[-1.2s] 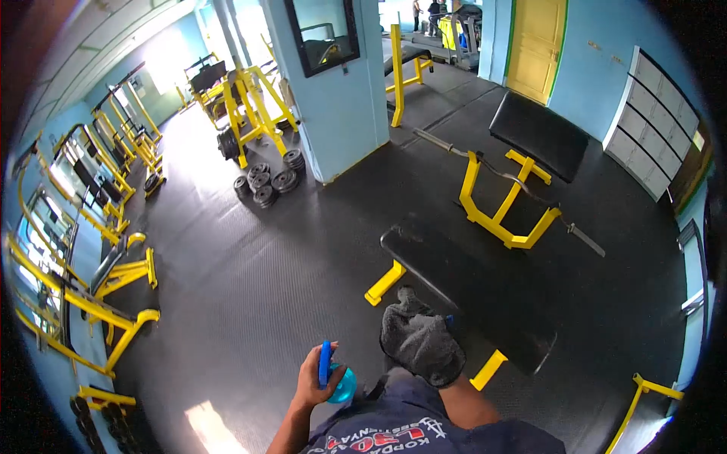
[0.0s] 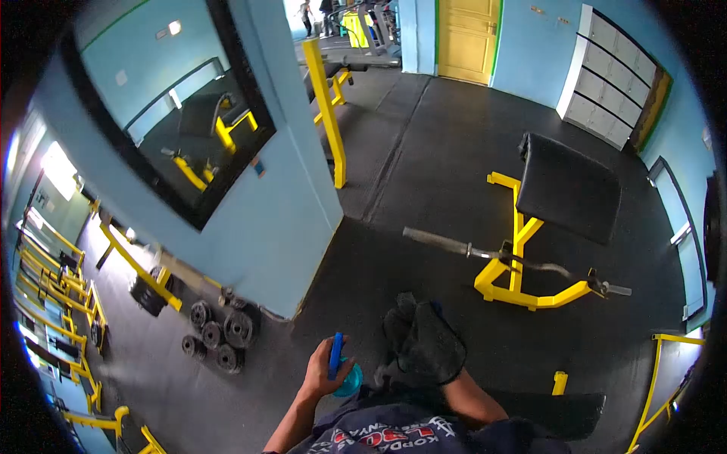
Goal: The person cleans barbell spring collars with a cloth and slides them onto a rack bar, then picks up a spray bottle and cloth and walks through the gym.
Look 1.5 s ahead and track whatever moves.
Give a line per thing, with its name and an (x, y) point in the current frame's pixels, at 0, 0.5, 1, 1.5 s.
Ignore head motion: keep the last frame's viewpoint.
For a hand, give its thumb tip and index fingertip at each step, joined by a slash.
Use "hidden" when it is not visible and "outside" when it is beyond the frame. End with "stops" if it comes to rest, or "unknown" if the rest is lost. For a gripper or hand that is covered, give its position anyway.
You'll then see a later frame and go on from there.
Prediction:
teal spray bottle with blue trigger: (344, 371) (358, 187) (390, 106) (444, 79)
dark gray cleaning cloth: (424, 339) (430, 182) (438, 111) (478, 88)
left hand: (351, 361)/(342, 340) (365, 180)/(360, 170) (397, 103)/(396, 99) (450, 78)/(448, 75)
right hand: (402, 329)/(399, 311) (430, 165)/(421, 165) (442, 101)/(438, 103) (478, 83)/(473, 80)

